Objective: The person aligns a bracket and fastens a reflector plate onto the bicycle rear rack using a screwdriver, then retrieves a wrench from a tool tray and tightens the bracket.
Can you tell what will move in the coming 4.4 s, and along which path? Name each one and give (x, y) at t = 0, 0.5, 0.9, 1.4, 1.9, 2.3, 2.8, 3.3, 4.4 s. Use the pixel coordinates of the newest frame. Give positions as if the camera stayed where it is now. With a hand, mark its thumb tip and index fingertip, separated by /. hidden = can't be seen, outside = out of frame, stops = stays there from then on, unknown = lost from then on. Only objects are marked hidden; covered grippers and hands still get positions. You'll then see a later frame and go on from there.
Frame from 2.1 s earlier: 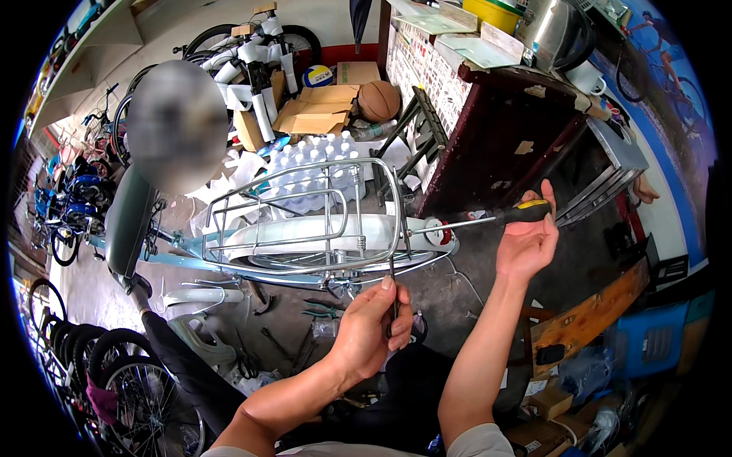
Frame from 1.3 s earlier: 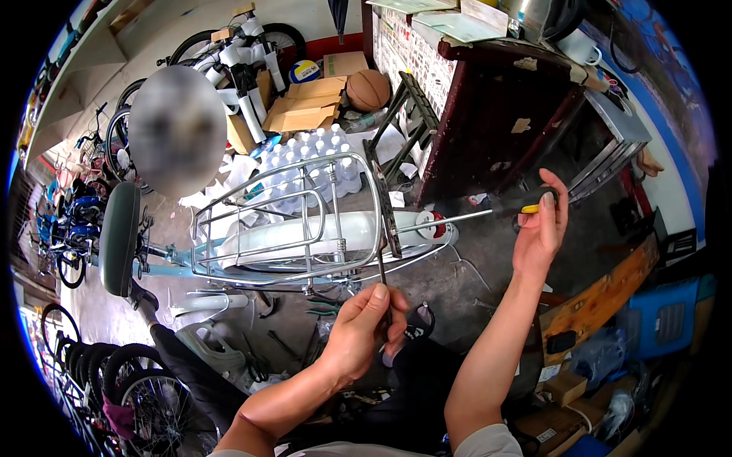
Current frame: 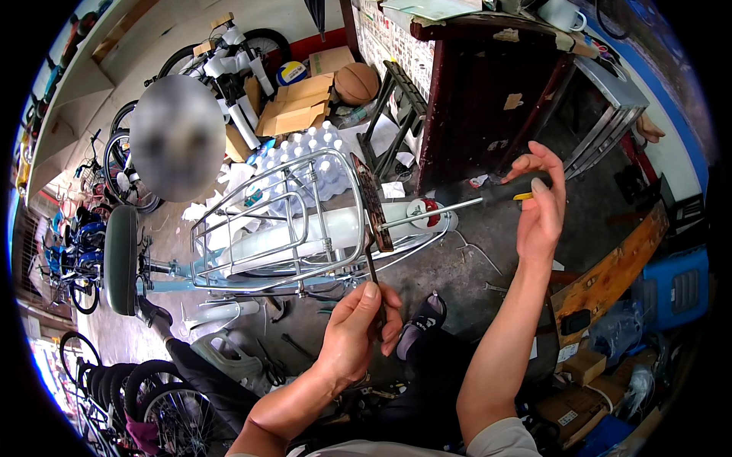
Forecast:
black and yellow screwdriver: (471, 202) (470, 200) (469, 195) (471, 194) (472, 193) (471, 193) (472, 193) (474, 191) (470, 187)
slim dark offset wrench: (376, 289) (376, 288) (384, 269) (387, 250) (372, 289) (364, 290) (382, 284) (368, 280) (385, 280)
left hand: (368, 283)/(396, 304) (370, 282)/(397, 302) (388, 270)/(398, 269) (394, 257)/(398, 252) (369, 286)/(392, 303) (357, 282)/(391, 304) (383, 285)/(403, 289) (369, 282)/(389, 286) (387, 281)/(402, 286)
right hand: (536, 181)/(533, 145) (535, 170)/(533, 147) (534, 167)/(529, 142) (537, 170)/(533, 138) (533, 170)/(534, 139) (532, 168)/(532, 137) (528, 166)/(530, 135) (540, 163)/(530, 131) (555, 159)/(523, 134)

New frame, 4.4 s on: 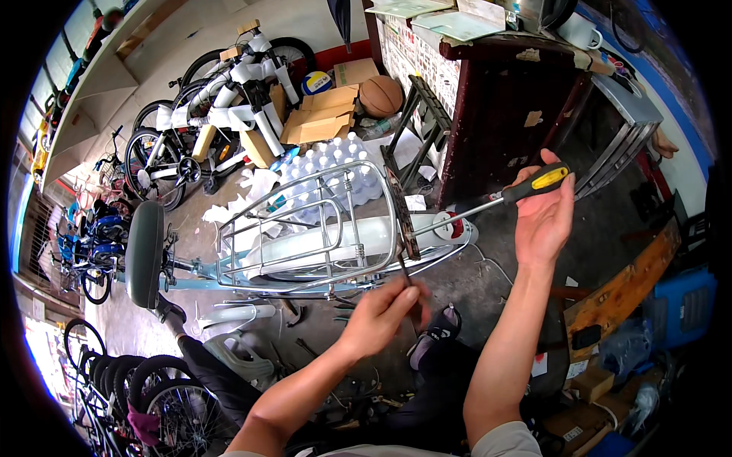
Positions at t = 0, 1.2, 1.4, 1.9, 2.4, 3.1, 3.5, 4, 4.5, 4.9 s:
slim dark offset wrench: (409, 288) (396, 296) (408, 285) (398, 289) (396, 294) (410, 262) (398, 296) (394, 293) (406, 282) (395, 276)
left hand: (412, 289)/(426, 295) (393, 290)/(419, 311) (411, 286)/(421, 290) (394, 288)/(415, 298) (392, 287)/(419, 306) (410, 268)/(420, 267) (396, 297)/(418, 310) (386, 286)/(416, 307) (409, 289)/(421, 291) (401, 283)/(412, 280)
right hand: (573, 178)/(544, 153) (567, 175)/(552, 149) (565, 174)/(546, 147) (565, 176)/(557, 146) (565, 178)/(554, 148) (567, 181)/(547, 148) (566, 179)/(545, 147) (563, 178)/(541, 147) stops

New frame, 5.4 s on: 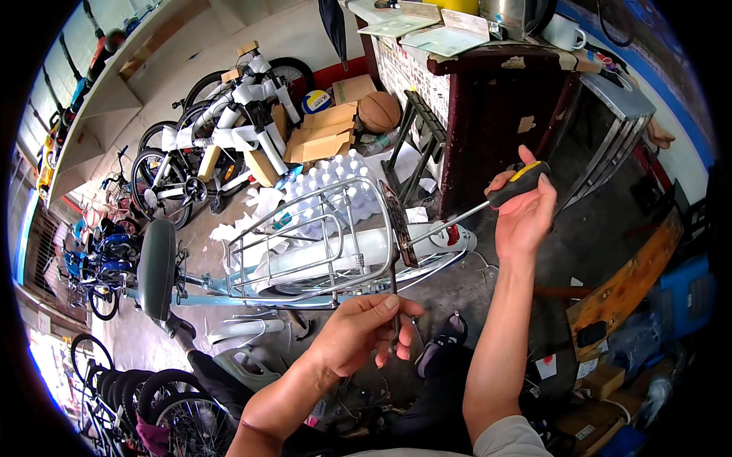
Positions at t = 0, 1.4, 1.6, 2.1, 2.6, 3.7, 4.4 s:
slim dark offset wrench: (395, 298) (399, 304) (396, 303) (399, 306) (415, 269) (396, 301) (391, 290)
left hand: (392, 296)/(416, 314) (397, 293)/(422, 311) (392, 290)/(420, 310) (396, 298)/(423, 315) (421, 272)/(428, 269) (392, 295)/(417, 313) (395, 294)/(412, 299)

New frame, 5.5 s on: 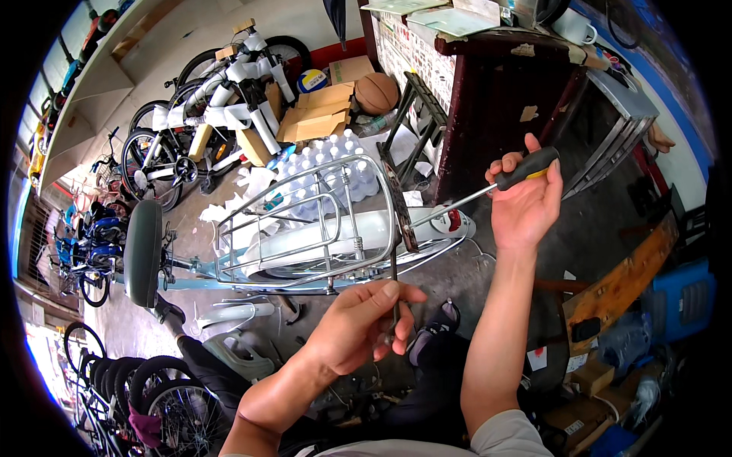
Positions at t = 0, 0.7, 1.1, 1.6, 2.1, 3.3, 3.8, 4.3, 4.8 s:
slim dark offset wrench: (395, 289) (387, 277) (386, 287) (400, 279) (385, 271) (387, 291) (398, 275) (382, 276) (391, 287)
left hand: (391, 283)/(421, 298) (388, 279)/(405, 286) (383, 279)/(409, 300) (407, 290)/(422, 298) (396, 280)/(409, 281) (379, 290)/(410, 306) (402, 284)/(411, 285) (386, 280)/(404, 289) (384, 284)/(410, 307)
right hand: (556, 165)/(529, 140) (553, 165)/(526, 140) (552, 166)/(523, 139) (555, 165)/(523, 140) (554, 167)/(521, 136) (551, 164)/(514, 136) (554, 161)/(517, 130) (558, 166)/(517, 135) (552, 162)/(511, 133)

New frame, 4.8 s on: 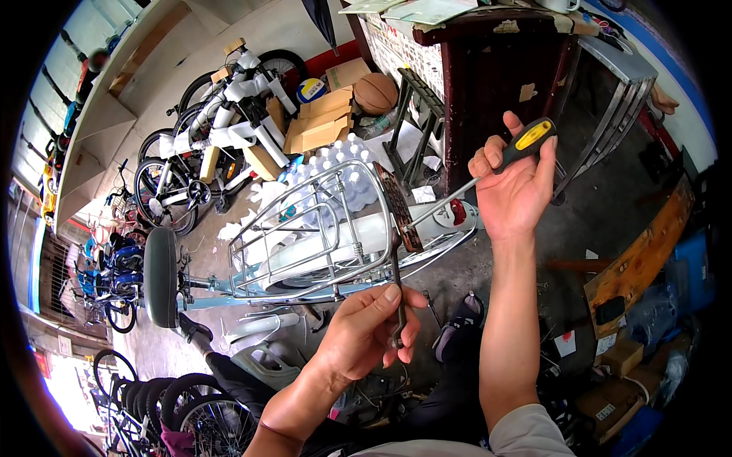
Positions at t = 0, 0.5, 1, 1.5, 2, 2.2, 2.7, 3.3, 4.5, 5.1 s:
black and yellow screwdriver: (484, 175) (480, 174) (483, 173) (485, 176) (490, 179) (494, 186) (580, 281) (480, 387) (471, 370) (479, 374)
slim dark offset wrench: (398, 288) (415, 276) (398, 277) (403, 286) (423, 251) (425, 251) (407, 289) (326, 384) (322, 390) hidden
left hand: (390, 286)/(420, 306) (417, 276)/(429, 278) (400, 283)/(418, 284) (400, 284)/(427, 302) (426, 262)/(430, 262) (431, 259)/(438, 257) (410, 298)/(412, 305) (333, 391)/(338, 397) (327, 395)/(330, 403) (328, 395)/(331, 401)
right hand: (552, 139)/(505, 115) (549, 139)/(501, 113) (542, 137)/(504, 111) (548, 139)/(509, 120) (543, 138)/(513, 113) (547, 143)/(533, 124) (639, 263)/(606, 250) (481, 368)/(488, 362) (474, 364)/(483, 358) (479, 389)/(485, 379)

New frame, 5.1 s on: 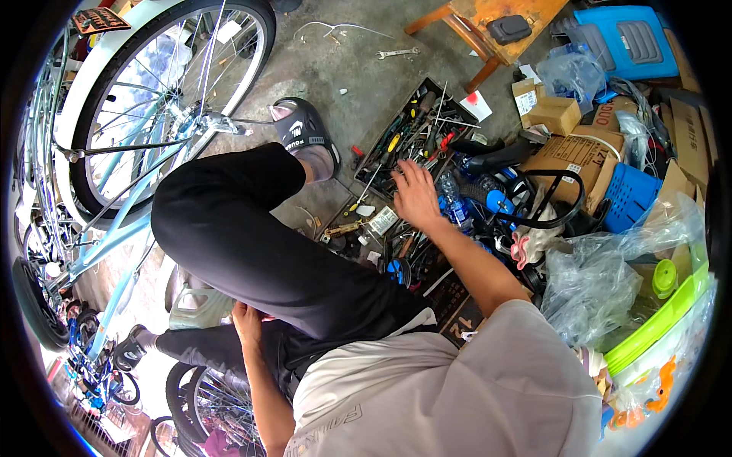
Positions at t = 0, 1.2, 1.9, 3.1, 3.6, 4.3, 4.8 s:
slim dark offset wrench: hidden hidden (256, 279) (193, 149) (185, 141) (168, 177) (169, 131)
steel open-end wrench: hidden (404, 162) (427, 149) (143, 12) (127, 27) (113, 42) (128, 31)
left hand: (248, 293)/(258, 297) (271, 304)/(261, 291) (273, 276)/(281, 284) (199, 157)/(220, 159) (197, 149)/(219, 150) (180, 181)/(202, 174) (176, 139)/(207, 137)
right hand: (398, 190)/(398, 175) (405, 153)/(403, 162) (429, 158)/(428, 163) (147, 15)/outside (141, 37)/(134, 6) (134, 54)/(105, 29) (142, 39)/(124, 16)

